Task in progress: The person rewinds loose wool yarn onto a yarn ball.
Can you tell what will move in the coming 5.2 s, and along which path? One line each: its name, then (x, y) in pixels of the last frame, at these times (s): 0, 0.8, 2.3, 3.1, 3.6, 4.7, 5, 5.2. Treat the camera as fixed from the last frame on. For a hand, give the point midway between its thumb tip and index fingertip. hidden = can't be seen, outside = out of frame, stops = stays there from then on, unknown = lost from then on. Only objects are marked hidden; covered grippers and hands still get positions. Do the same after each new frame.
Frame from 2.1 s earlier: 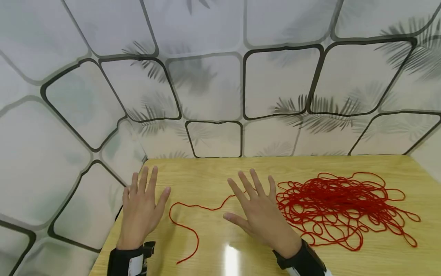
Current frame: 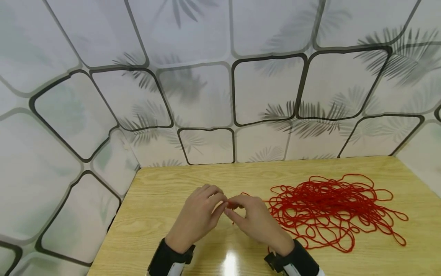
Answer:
left hand: (227, 204) (229, 166) (251, 173) (250, 183) (259, 201) (233, 158) (225, 151) (232, 153)
right hand: (224, 208) (250, 187) (250, 178) (257, 188) (259, 195) (252, 182) (244, 193) (246, 198)

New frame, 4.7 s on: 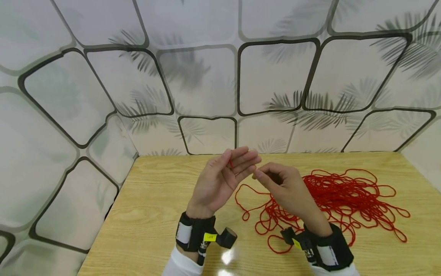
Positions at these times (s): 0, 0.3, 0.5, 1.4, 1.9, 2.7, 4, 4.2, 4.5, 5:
left hand: (238, 151) (230, 143) (236, 145) (271, 197) (245, 148) (275, 190) (260, 163) (269, 181) (273, 192) (243, 147)
right hand: (255, 176) (248, 187) (250, 193) (270, 176) (255, 186) (274, 174) (259, 187) (267, 178) (271, 172) (256, 180)

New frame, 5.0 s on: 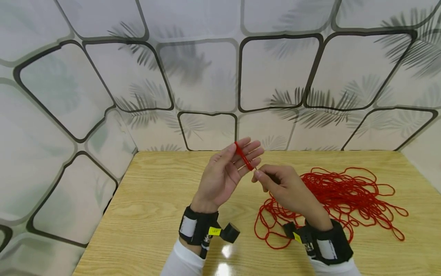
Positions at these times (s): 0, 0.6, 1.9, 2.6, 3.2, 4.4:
left hand: (243, 144) (259, 161) (263, 167) (242, 147) (268, 180) (242, 146)
right hand: (255, 178) (258, 187) (260, 170) (255, 185) (267, 173) (253, 188)

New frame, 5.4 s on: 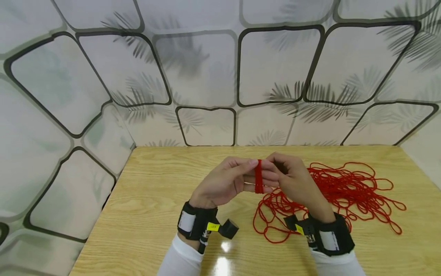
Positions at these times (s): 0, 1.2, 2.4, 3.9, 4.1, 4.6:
left hand: (264, 167) (262, 164) (245, 141) (268, 194) (269, 196) (254, 153)
right hand: (261, 168) (262, 171) (252, 173) (261, 176) (261, 174) (258, 169)

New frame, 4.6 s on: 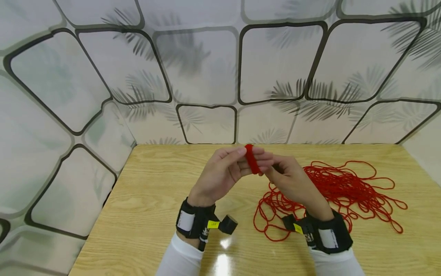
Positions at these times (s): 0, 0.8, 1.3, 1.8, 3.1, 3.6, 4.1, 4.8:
left hand: (254, 152) (236, 133) (233, 132) (263, 167) (265, 172) (248, 146) (247, 137) (268, 165)
right hand: (259, 168) (254, 173) (257, 172) (268, 173) (270, 165) (254, 166) (254, 175) (278, 158)

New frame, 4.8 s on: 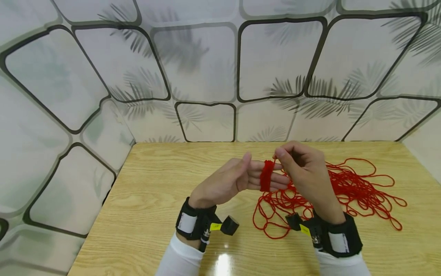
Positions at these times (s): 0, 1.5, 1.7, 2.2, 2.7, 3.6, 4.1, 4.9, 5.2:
red wool yarn: (335, 188) (325, 187) (324, 187) (333, 185) (336, 185) (324, 186) stops
left hand: (267, 163) (229, 127) (236, 129) (261, 155) (260, 160) (238, 137) (234, 131) stops
right hand: (277, 156) (247, 174) (253, 172) (271, 162) (278, 156) (256, 157) (256, 164) stops

